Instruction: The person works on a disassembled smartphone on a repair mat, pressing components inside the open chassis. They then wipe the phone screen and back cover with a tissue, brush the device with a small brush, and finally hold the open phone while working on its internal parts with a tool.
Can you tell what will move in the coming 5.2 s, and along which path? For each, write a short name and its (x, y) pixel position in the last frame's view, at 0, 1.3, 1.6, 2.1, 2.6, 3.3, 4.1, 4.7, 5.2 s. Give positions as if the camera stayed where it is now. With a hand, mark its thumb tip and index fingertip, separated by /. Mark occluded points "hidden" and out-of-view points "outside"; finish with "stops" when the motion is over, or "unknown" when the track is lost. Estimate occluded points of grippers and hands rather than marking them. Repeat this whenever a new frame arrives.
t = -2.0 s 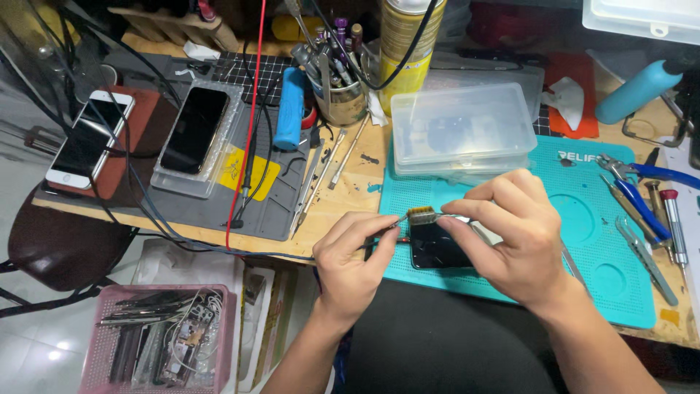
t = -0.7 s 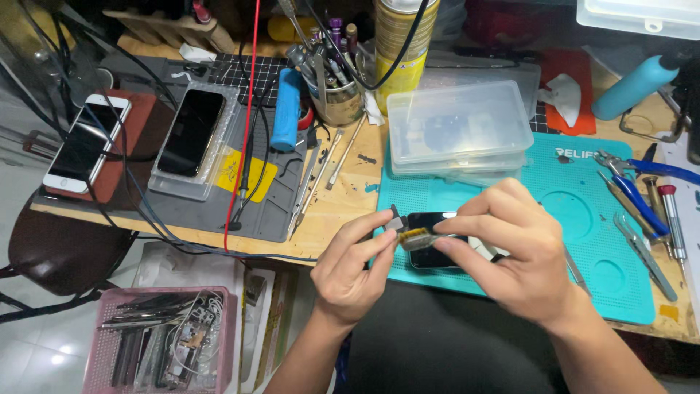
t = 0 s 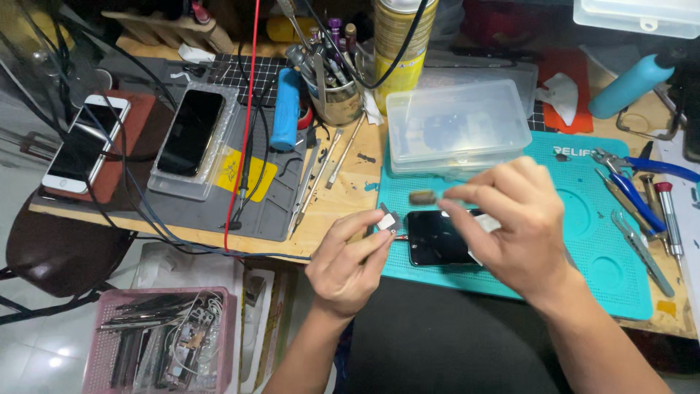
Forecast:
small brush with clear handle: (430, 198) (390, 214) (414, 197) (415, 203) (403, 221) (413, 190) (394, 227) (399, 226) (419, 183)
small black phone component: (386, 219) (374, 204) (366, 198) (378, 213) (378, 224) (374, 227) (389, 215) (382, 214) (379, 221)
left hand: (392, 232)/(383, 229) (364, 214)/(362, 202) (356, 206)/(351, 190) (382, 221)/(376, 210) (379, 225)/(376, 219) (371, 229)/(364, 222) (380, 226)/(380, 219) (378, 222)/(375, 213) (376, 227)/(370, 222)
right hand: (444, 216)/(449, 204) (416, 223)/(415, 211) (433, 209)/(432, 199) (437, 217)/(436, 209) (426, 223)/(425, 213) (430, 208)/(429, 200) (425, 232)/(413, 218) (425, 233)/(417, 217) (434, 209)/(426, 196)

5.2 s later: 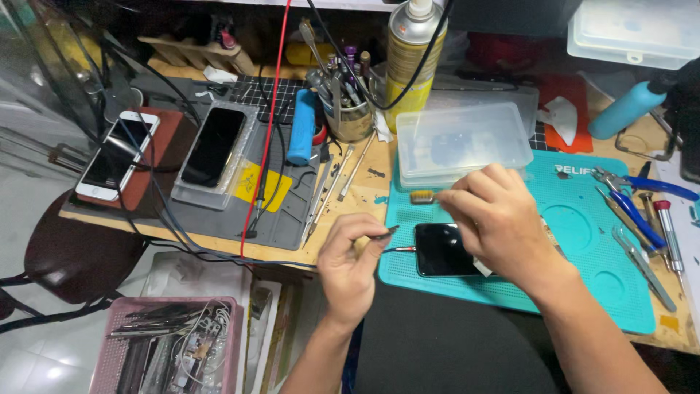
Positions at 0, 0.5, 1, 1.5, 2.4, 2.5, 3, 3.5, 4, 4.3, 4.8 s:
black smartphone with exposed copper coil: (451, 250) (451, 250) (488, 246) (540, 244) (537, 242) (539, 243) (537, 245) (512, 249) (500, 212) (434, 194) (412, 199)
white tissue: (482, 266) (482, 266) (504, 250) (597, 234) (614, 242) (613, 241) (601, 242) (583, 234) (555, 183) (431, 224) (402, 253)
small brush with clear handle: (427, 197) (388, 180) (371, 196) stops
small black phone component: (388, 231) (355, 170) (360, 161) stops
left hand: (387, 236)/(382, 231) (361, 174)/(355, 165) (438, 237)/(433, 210) (501, 279)/(520, 212) (478, 279)/(490, 198) (475, 280)/(490, 198) (475, 285)/(504, 216) (469, 285)/(481, 207) (430, 218)/(462, 207) (370, 200)/(408, 203) (355, 209)/(404, 209)
right hand: (441, 220)/(434, 207) (405, 203)/(411, 190) (481, 247)/(492, 225) (572, 225)/(582, 225) (591, 236)/(595, 234) (590, 234)/(596, 230) (584, 239)/(589, 236) (572, 239)/(570, 224) (518, 194)/(522, 181) (417, 259)/(406, 232) (408, 297)/(390, 269)

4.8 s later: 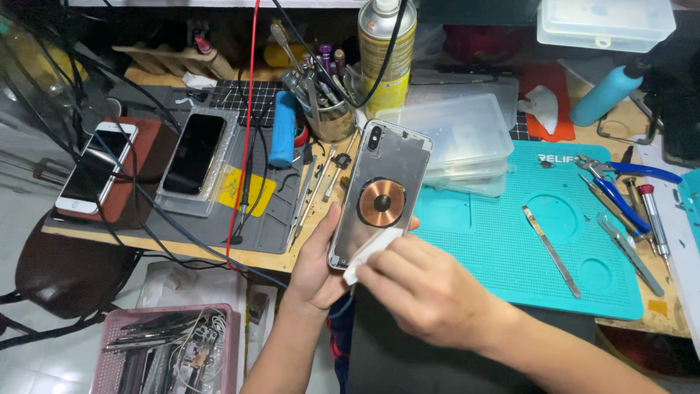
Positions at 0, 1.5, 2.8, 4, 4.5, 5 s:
black smartphone with exposed copper coil: (381, 197) (402, 222) (399, 219) (400, 230) (385, 217) (390, 223)
white tissue: (371, 253) (429, 160) (435, 177) (424, 161) (444, 146) (421, 158)
left hand: (334, 209)/(384, 207) (375, 231)/(409, 216) (400, 257)/(398, 213) (364, 237)/(402, 228) (344, 220)/(393, 214) (350, 219)/(401, 216)
right hand: (387, 296)/(366, 268) (442, 167)/(436, 151) (451, 181)/(438, 170) (437, 171)/(432, 159) (449, 151)/(446, 139) (429, 166)/(427, 155)

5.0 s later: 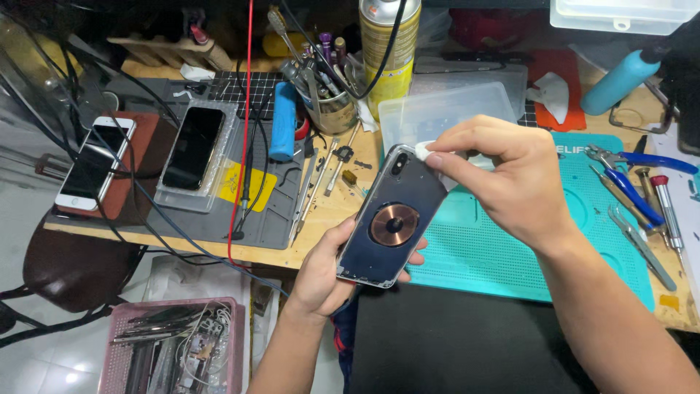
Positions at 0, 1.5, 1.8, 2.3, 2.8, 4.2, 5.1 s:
black smartphone with exposed copper coil: (394, 219) (320, 182) (335, 191) (447, 228) (465, 238) (434, 237) (437, 237)
white tissue: (427, 151) (353, 227) (350, 247) (501, 215) (520, 217) (377, 230) (369, 228)
left hand: (353, 215)/(405, 212) (279, 201)/(335, 169) (291, 204)/(347, 173) (430, 268)/(436, 213) (449, 273)/(460, 199) (393, 278)/(368, 198) (391, 275)/(364, 195)
right hand: (435, 159)/(433, 148) (367, 242)/(355, 230) (369, 264)/(350, 249) (507, 221)/(512, 210) (524, 222)/(532, 215) (393, 241)/(381, 231) (385, 238)/(374, 226)

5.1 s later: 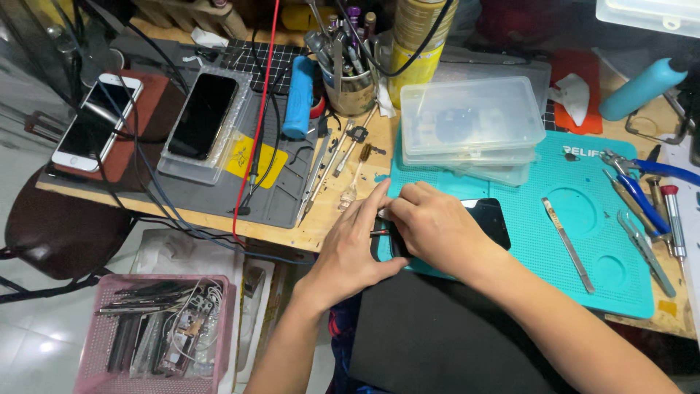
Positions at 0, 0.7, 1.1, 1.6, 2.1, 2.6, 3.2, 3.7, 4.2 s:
black smartphone with exposed copper coil: (454, 227) (450, 226) (448, 230) (450, 228) (449, 227) (449, 227) (450, 227) (468, 229) (481, 229)
white tissue: (384, 212) (412, 240) (414, 215) (528, 234) (444, 249) (459, 249) (465, 247) (492, 210) (535, 248)
left hand: (402, 261)/(383, 178) (405, 263)/(386, 180) (405, 263)/(387, 182) (406, 260)/(390, 182) (405, 262)/(390, 185) (405, 261)/(393, 188) (406, 262)/(393, 191) (463, 260)/(467, 188) (474, 260)/(495, 185)
right hand: (399, 224)/(390, 210) (428, 259)/(421, 249) (428, 232)/(417, 221) (533, 249)/(523, 234) (456, 275)/(438, 257) (470, 275)/(455, 255) (475, 277)/(462, 257) (503, 223)/(499, 210) (542, 260)/(544, 248)

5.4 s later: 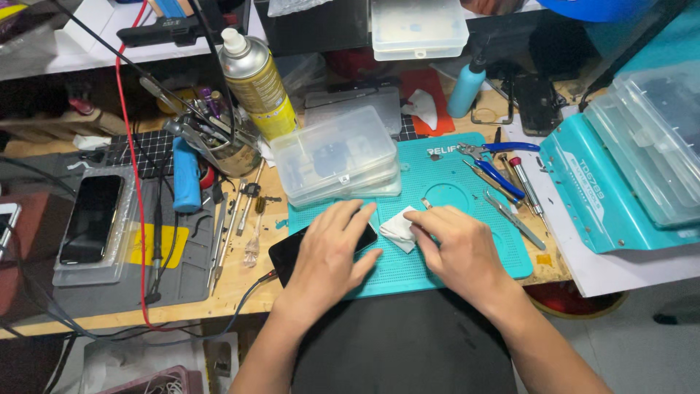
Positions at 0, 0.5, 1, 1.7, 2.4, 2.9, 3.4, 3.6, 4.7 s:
black smartphone with exposed copper coil: (323, 247) (332, 242) (332, 241) (343, 240) (320, 240) (318, 157) (331, 144) (324, 148) (326, 159)
white tissue: (398, 229) (386, 234) (374, 257) (381, 248) (379, 237) (375, 244) (366, 214) (345, 210) (344, 222)
left hand: (378, 253)/(370, 204) (337, 270)/(316, 211) (338, 269)/(315, 207) (349, 272)/(331, 210) (328, 270)/(295, 208) (323, 193)/(296, 119) (335, 173)/(315, 103) (332, 175)/(320, 126) (339, 194)/(300, 124)
right hand: (412, 232)/(407, 217) (391, 242)/(392, 238) (370, 241)/(371, 231) (385, 251)/(384, 232) (376, 252)/(381, 236) (375, 227)/(379, 219) (378, 200)/(372, 191) (363, 189)/(360, 179) (358, 197)/(356, 192)

